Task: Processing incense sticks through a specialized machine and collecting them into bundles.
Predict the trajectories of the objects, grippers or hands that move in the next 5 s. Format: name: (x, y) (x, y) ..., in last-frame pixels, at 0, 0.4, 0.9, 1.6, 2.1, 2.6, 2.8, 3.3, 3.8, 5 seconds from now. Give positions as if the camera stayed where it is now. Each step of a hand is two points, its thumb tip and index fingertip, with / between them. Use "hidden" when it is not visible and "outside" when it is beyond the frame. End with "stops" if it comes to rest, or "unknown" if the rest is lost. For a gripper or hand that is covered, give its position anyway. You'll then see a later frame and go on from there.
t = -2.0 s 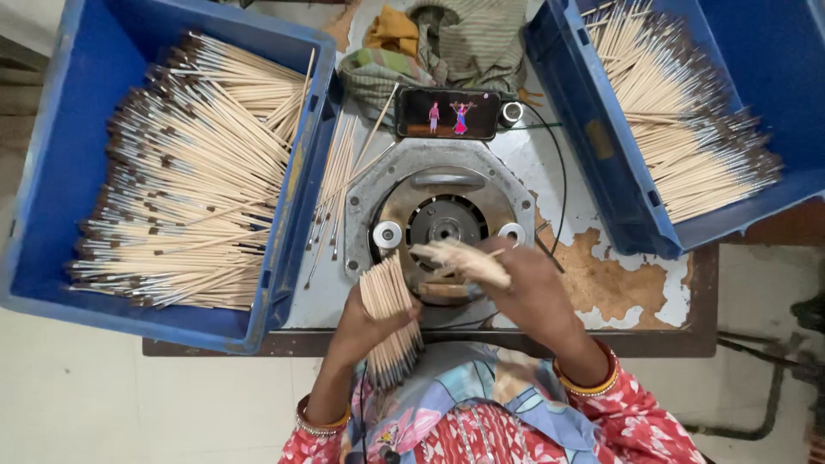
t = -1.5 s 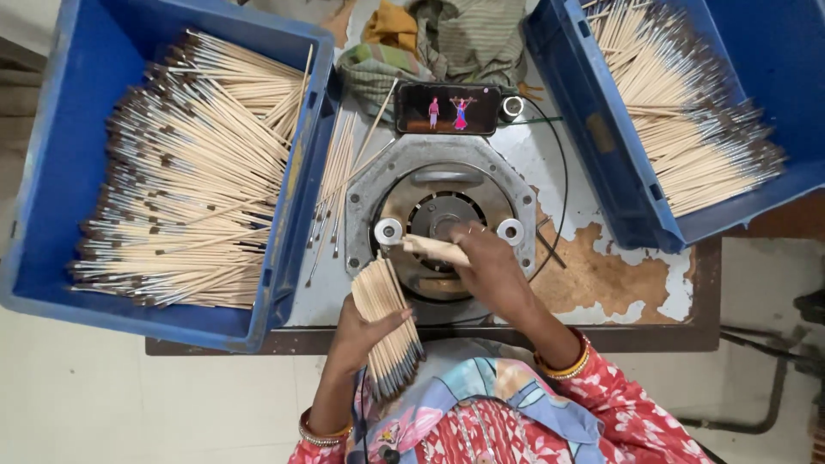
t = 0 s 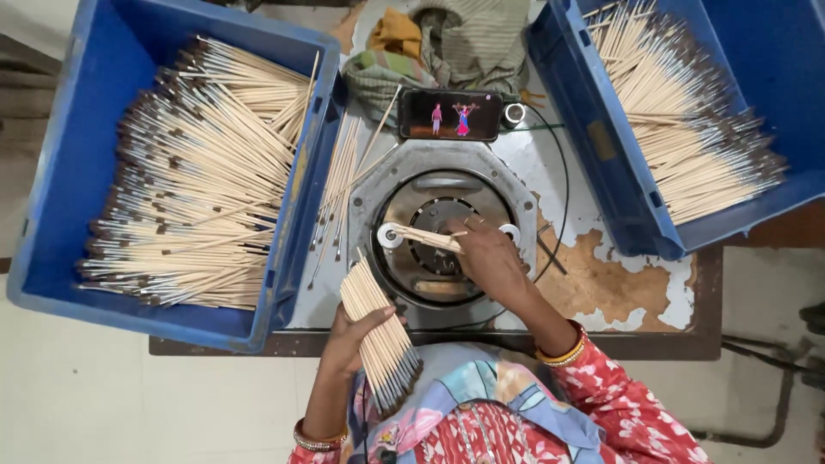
thick bundle of dark-tipped wooden sticks: (379, 333) (389, 320) (386, 334) (384, 337) (394, 324) (380, 333) (384, 321) (382, 329) (387, 318) (396, 319)
small bunch of wooden sticks: (429, 238) (441, 283) (437, 242) (438, 242) (439, 294) (440, 240) (435, 274) (439, 238) (424, 294) (439, 278)
left hand: (388, 312)/(385, 303) (414, 310)/(409, 285) (396, 310)/(393, 295) (389, 310)/(388, 299) (418, 314)/(407, 281) (387, 310)/(384, 297) (408, 311)/(400, 288) (386, 302)/(383, 287) (417, 308)/(407, 275) (414, 304)/(409, 292)
right hand: (461, 246)/(452, 229) (475, 295)/(458, 279) (455, 250)/(443, 229) (471, 251)/(464, 226) (465, 305)/(452, 281) (462, 249)/(457, 226) (438, 286)/(434, 260) (470, 248)/(462, 220) (457, 300)/(439, 276) (447, 300)/(445, 275)

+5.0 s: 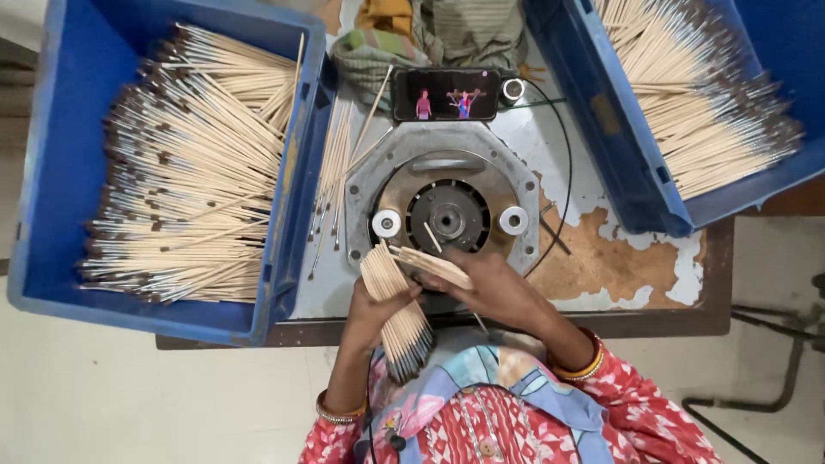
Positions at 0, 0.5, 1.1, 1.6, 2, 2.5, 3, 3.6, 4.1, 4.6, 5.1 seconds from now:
thick bundle of dark-tipped wooden sticks: (396, 309) (397, 307) (390, 308) (361, 309) (373, 326) (379, 322) (383, 325) (386, 311) (371, 311) (383, 324) (384, 317)
small bunch of wooden sticks: (436, 267) (693, 164) hidden hidden hidden hidden hidden hidden hidden hidden hidden
single wooden stick: hidden (522, 263) (535, 257) (578, 237) (443, 233) (458, 223) (432, 224) hidden hidden hidden hidden
small bunch of wooden sticks: hidden hidden hidden hidden hidden hidden hidden (460, 280) (537, 272) (444, 230) (454, 239)
left hand: (414, 293)/(408, 282) (412, 290)/(407, 280) (405, 293)/(396, 280) (375, 289)/(360, 276) (378, 303)/(378, 294) (393, 311)/(387, 295) (383, 295)/(384, 285) (407, 309)/(399, 289) (382, 287)/(372, 280) (394, 311)/(389, 295) (395, 292)/(392, 282)
right hand: (445, 289)/(442, 264) (699, 180)/(685, 156) (536, 248)/(550, 254) (594, 237)/(593, 233) (473, 242)/(458, 228) (457, 237)/(445, 236) (461, 232)/(454, 212) (466, 287)/(450, 271) (516, 269)/(511, 258) (451, 240)/(443, 231) (485, 237)/(475, 224)

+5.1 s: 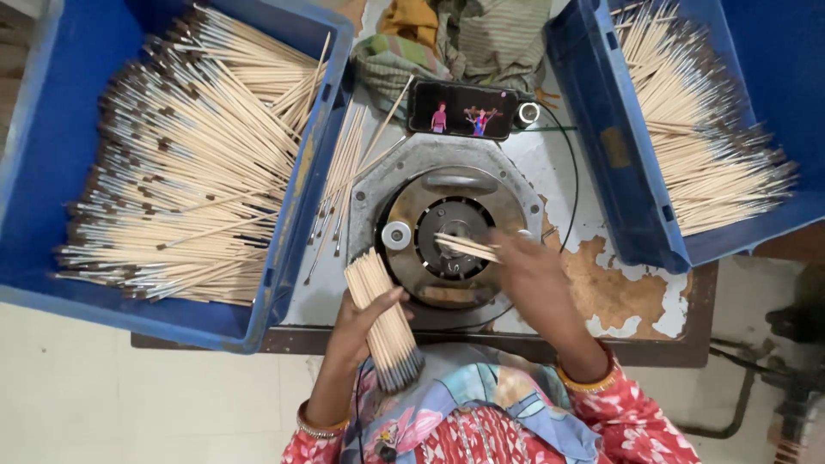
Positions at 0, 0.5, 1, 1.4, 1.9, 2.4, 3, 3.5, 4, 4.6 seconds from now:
thick bundle of dark-tipped wooden sticks: (384, 320) (390, 322) (377, 327) (389, 327) (379, 331) (386, 322) (376, 328) (368, 331) (392, 334) (388, 325)
small bunch of wooden sticks: (468, 246) (442, 285) (445, 240) (416, 308) (441, 241) (509, 285) (417, 291) (426, 249) (417, 320) (446, 249)
left hand: (399, 295)/(394, 284) (411, 320)/(408, 301) (390, 311)/(386, 297) (411, 322)/(407, 297) (380, 309)/(379, 291) (409, 317)/(404, 301) (394, 322)/(384, 293) (372, 310)/(365, 293) (416, 335)/(416, 306) (403, 312)/(398, 299)
right hand: (499, 246)/(491, 233) (445, 283)/(442, 273) (473, 247)/(467, 228) (447, 302)/(434, 286) (473, 255)/(465, 238) (496, 297)/(478, 272) (447, 292)/(441, 268) (467, 256)/(461, 231) (452, 320)/(449, 300) (469, 265)/(458, 246)

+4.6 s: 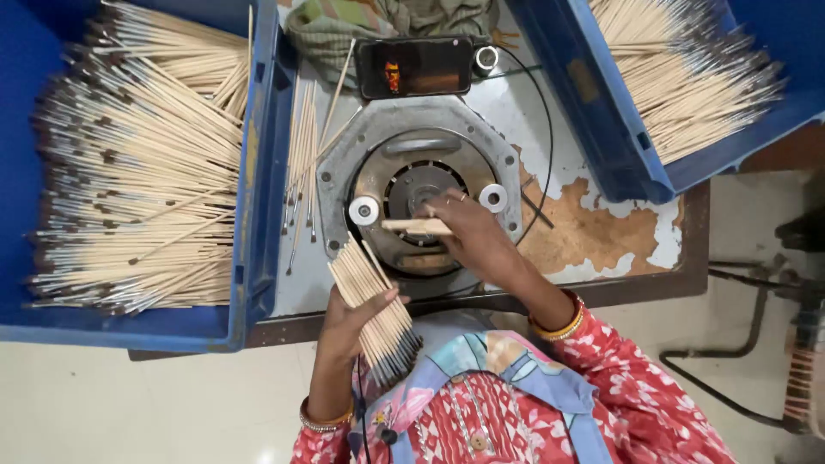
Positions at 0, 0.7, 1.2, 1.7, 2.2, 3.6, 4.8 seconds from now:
small bunch of wooden sticks: (419, 227) (411, 218) (436, 228) (416, 221) (434, 241) (409, 214) (384, 302)
left hand: (387, 296)/(382, 283) (375, 296)/(378, 283) (387, 283)/(385, 268) (383, 288)/(381, 281) (381, 299)/(373, 286) (362, 289)/(364, 280) (398, 303)/(396, 286)
right hand: (445, 240)/(430, 222) (447, 218)/(434, 198) (462, 251)/(454, 228) (454, 228)/(437, 206) (432, 251)/(416, 226) (454, 221)/(437, 195) (430, 291)/(412, 277)

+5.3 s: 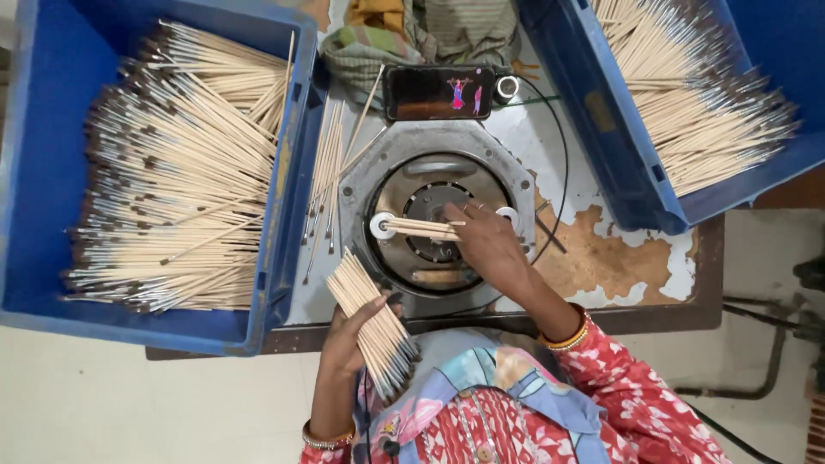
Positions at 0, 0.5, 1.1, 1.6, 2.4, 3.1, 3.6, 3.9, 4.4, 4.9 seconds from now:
thick bundle of dark-tipped wooden sticks: (373, 324) (376, 308) (387, 324) (375, 328) (379, 323) (385, 324) (392, 321) (388, 323) (390, 316) (378, 319)
small bunch of wooden sticks: (424, 229) (485, 251) (403, 294) (423, 228) (425, 227) (431, 232) (405, 297) (436, 228) (413, 281) (427, 226)
left hand: (377, 301)/(377, 291) (399, 297)/(398, 288) (409, 311)/(397, 284) (390, 307)/(385, 299) (382, 301)/(381, 287) (391, 296)/(395, 290) (411, 312)/(406, 288) (397, 291)/(397, 285) (413, 310)/(408, 283) (381, 298)/(389, 291)
right hand: (461, 236)/(450, 215) (471, 263)/(461, 244) (436, 291)/(412, 258) (461, 235)/(452, 213) (464, 239)/(454, 209) (478, 239)/(467, 213) (438, 297)/(427, 276) (475, 238)/(467, 215) (440, 285)/(422, 261) (463, 236)/(454, 212)

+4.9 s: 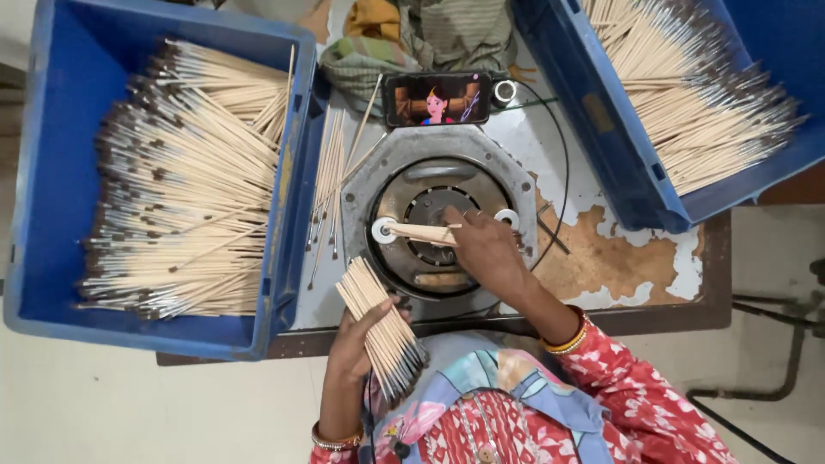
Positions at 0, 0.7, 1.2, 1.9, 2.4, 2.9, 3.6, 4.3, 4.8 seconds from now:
thick bundle of dark-tipped wooden sticks: (380, 327) (392, 333) (392, 323) (391, 321) (369, 324) (354, 332) (370, 319) (389, 327) (380, 335)
small bunch of wooden sticks: (424, 233) (428, 233) (474, 231) (480, 232) (503, 232) (429, 256) (466, 284) (412, 306) (421, 238)
left hand: (383, 306)/(390, 299) (392, 300)/(396, 295) (405, 313)/(403, 301) (411, 309)/(401, 287) (390, 305)/(385, 297) (370, 309)/(367, 304) (395, 316)/(393, 302) (409, 323)/(404, 296) (386, 314)/(385, 301)
right hand: (459, 242)/(449, 217) (466, 238)/(457, 212) (451, 267)/(451, 263) (452, 257)/(452, 253) (472, 253)/(473, 248) (445, 262)/(441, 242) (452, 281)/(448, 270) (439, 309)/(428, 297) (445, 246)/(436, 220)

